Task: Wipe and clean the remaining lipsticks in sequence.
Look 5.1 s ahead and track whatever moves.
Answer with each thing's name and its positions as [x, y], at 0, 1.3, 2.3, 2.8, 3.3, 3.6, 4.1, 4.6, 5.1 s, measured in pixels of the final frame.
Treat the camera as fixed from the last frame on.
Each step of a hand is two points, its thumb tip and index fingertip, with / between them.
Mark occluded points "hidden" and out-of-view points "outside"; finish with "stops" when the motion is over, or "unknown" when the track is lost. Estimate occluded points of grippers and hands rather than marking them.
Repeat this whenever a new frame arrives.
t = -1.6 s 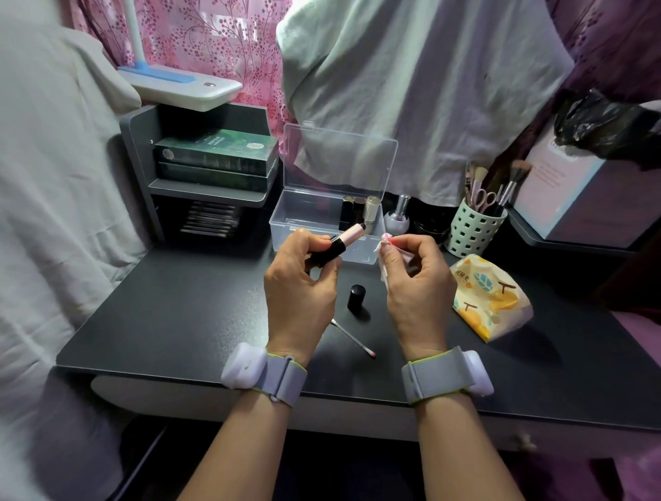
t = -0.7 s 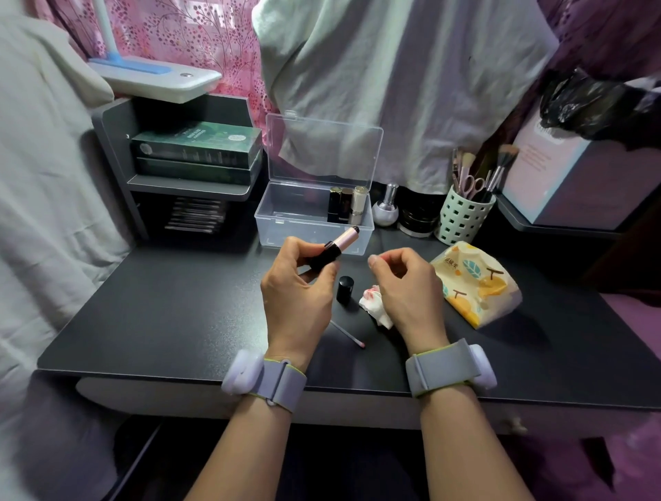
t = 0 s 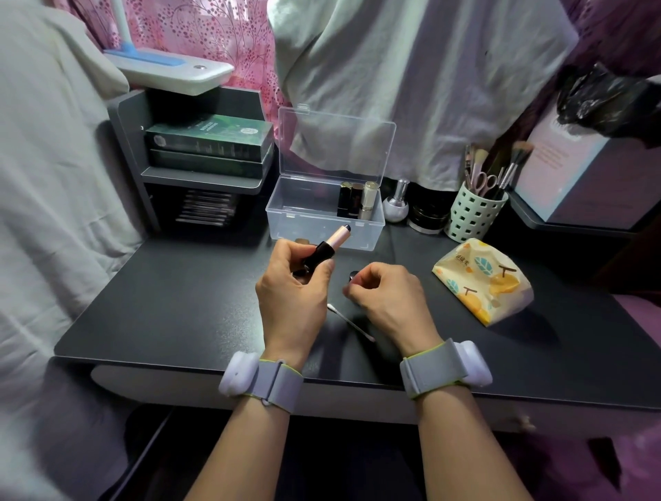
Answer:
black lipstick with pale pink inner tube: [325, 249] [314, 238] [310, 251] [309, 249] [302, 246] [303, 244] [303, 243] [310, 245] [320, 251]
cotton swab: [351, 323] [352, 260] [326, 225] [327, 229] [336, 235] [337, 235] [327, 232] [330, 230] [332, 229]
left hand: [330, 261]/[315, 256] [309, 248]/[301, 246] [281, 246]/[308, 250] [280, 243]/[308, 247] [276, 242]/[298, 248] [277, 243]/[297, 247] [277, 245]/[291, 248] [287, 246]/[295, 246] [299, 249]/[306, 246]
right hand: [346, 286]/[354, 289] [348, 253]/[347, 256] [336, 211]/[334, 213] [338, 216]/[336, 218] [347, 224]/[346, 227] [351, 224]/[350, 228] [340, 219]/[341, 226] [342, 214]/[341, 221] [343, 212]/[344, 218]

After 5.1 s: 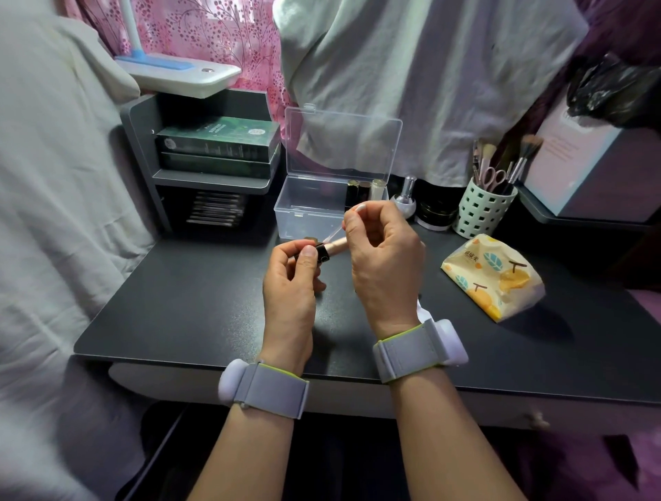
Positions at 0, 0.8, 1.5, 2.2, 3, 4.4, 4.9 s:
black lipstick with pale pink inner tube: [328, 249] [330, 247] [328, 248] [344, 254] [345, 255] [339, 254] [342, 259]
round black lipstick cap: [361, 284] [361, 284] [361, 284] hidden hidden [371, 250] [372, 247]
cotton swab: [341, 226] [388, 256] [358, 312] [359, 320] stops
left hand: [308, 248]/[314, 245] [310, 249]/[315, 244] [311, 251]/[313, 245] [336, 261]/[332, 253] [329, 255]/[333, 258] [322, 254]/[326, 260] [322, 255]/[330, 261]
right hand: [351, 210]/[352, 216] [399, 233]/[395, 242] [348, 301]/[352, 309] [351, 243]/[351, 255] [353, 248]/[347, 253] [375, 235]/[373, 250] [379, 225]/[371, 250]

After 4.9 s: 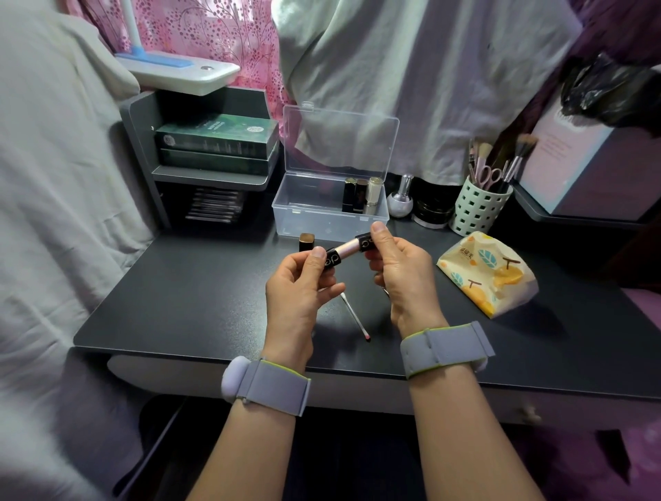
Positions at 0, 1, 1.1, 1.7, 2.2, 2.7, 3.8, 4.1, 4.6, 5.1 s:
black lipstick with pale pink inner tube: [338, 254] [333, 254] [333, 253] [318, 234] [298, 189] [313, 160] [337, 199] [337, 203] hidden hidden
round black lipstick cap: [367, 242] [349, 246] [350, 244] [342, 221] [316, 173] [324, 142] [338, 177] [338, 181] stops
left hand: [319, 250]/[326, 256] [324, 243]/[330, 249] [323, 241]/[329, 248] [299, 230]/[309, 243] [273, 202]/[286, 213] [280, 162]/[291, 173] [295, 173]/[300, 179] [294, 174]/[300, 179] [290, 170]/[297, 175] [271, 187]/[278, 190]
right hand: [375, 221]/[366, 246] [356, 225]/[351, 249] [354, 225]/[349, 248] [349, 199]/[347, 221] [317, 140]/[323, 169] [320, 114]/[332, 131] [335, 175]/[342, 169] [336, 181]/[341, 174] [325, 164]/[329, 165] [318, 210]/[301, 209]

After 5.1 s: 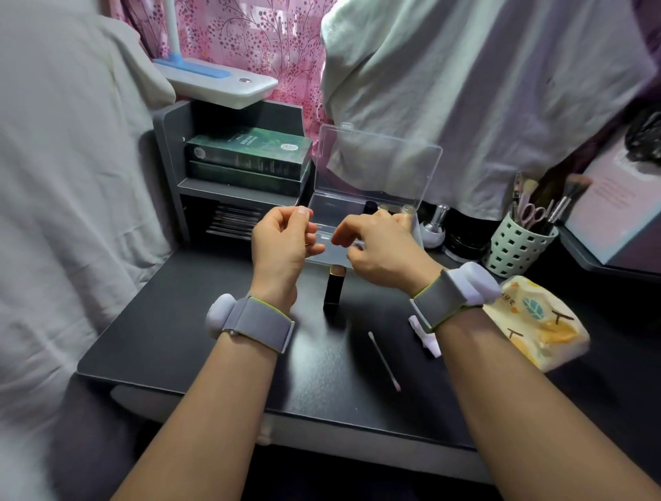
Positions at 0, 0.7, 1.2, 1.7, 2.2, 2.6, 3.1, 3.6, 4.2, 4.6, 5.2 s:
rose-gold lipstick with black base: [332, 301] [332, 302] [318, 308] [326, 298] [337, 298] [343, 301] [345, 303] [348, 303] [344, 290] [345, 290] [349, 286]
square black lipstick cap with gold top: [336, 281] [336, 284] [325, 287] [339, 280] [351, 277] [356, 281] [362, 286] [364, 287] [388, 283] [391, 314] [396, 311]
left hand: [303, 211]/[311, 215] [297, 243]/[305, 247] [298, 260]/[304, 264] [312, 267]/[325, 276] [327, 269]/[344, 285] [334, 272]/[353, 296] [336, 275]/[348, 301] [340, 274]/[348, 305] [321, 273]/[336, 301] [321, 274]/[335, 304] [324, 275]/[342, 301]
right hand: [351, 239]/[332, 236] [323, 276]/[327, 264] [318, 261]/[322, 255] [336, 253]/[343, 251] [352, 251]/[351, 255] [358, 255]/[358, 259] [366, 260]/[364, 267] [369, 261]/[365, 271] [399, 257]/[398, 259] [387, 288]/[397, 284] [384, 306]/[395, 295]

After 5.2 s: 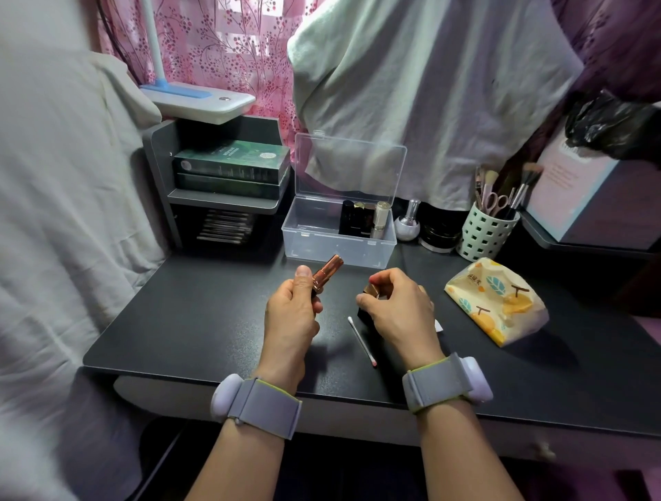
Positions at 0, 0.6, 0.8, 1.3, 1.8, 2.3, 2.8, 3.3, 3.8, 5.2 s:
stained white tissue: [438, 325] [438, 325] [438, 325] [438, 325] [438, 325] [438, 325] [438, 325] [438, 325] [438, 325] [381, 247]
rose-gold lipstick with black base: [324, 274] [328, 272] [331, 271] [338, 270] [340, 274] [342, 271] [351, 266] [364, 262] [374, 259] [343, 242]
square black lipstick cap with gold top: [370, 294] [366, 309] stops
left hand: [302, 265]/[320, 289] [306, 263]/[327, 284] [310, 263]/[332, 281] [322, 271]/[332, 284] [305, 265]/[336, 287] [319, 269]/[347, 295] [338, 277]/[346, 286] [351, 274]/[359, 279] [360, 270]/[369, 279] [339, 263]/[333, 262]
right hand: [361, 292]/[371, 282] [346, 254]/[349, 266] [340, 257]/[340, 270] [345, 262]/[339, 271] [353, 258]/[347, 269] [352, 258]/[344, 268] [359, 258]/[352, 265] [384, 245]/[375, 256] [407, 291]/[409, 284] [363, 251]/[367, 247]

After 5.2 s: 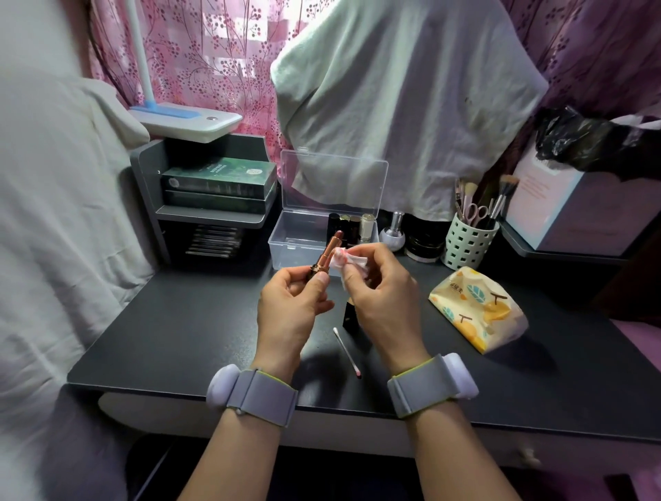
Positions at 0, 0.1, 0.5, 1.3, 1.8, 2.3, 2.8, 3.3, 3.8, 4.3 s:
stained white tissue: [349, 260] [336, 264] [323, 266] [325, 259] [336, 243] [328, 252] [335, 258] [346, 247] [352, 249] [350, 261]
rose-gold lipstick with black base: [326, 255] [326, 251] [327, 253] [327, 250] [320, 261] [327, 242] [327, 242] [331, 250] stops
left hand: [323, 275]/[317, 274] [326, 265]/[317, 272] [320, 277]/[314, 274] [322, 275]/[315, 273] [322, 276]/[315, 272] [319, 264]/[320, 266] [316, 263]/[326, 265] [323, 268]/[337, 273] [327, 266]/[342, 273] [324, 270]/[331, 272]
right hand: [345, 263]/[348, 259] [334, 266]/[334, 260] [318, 267]/[319, 264] [328, 262]/[322, 254] [334, 244]/[334, 239] [329, 257]/[328, 253] [331, 261]/[332, 256] [343, 248]/[345, 249] [349, 250]/[351, 249] [347, 263]/[348, 262]

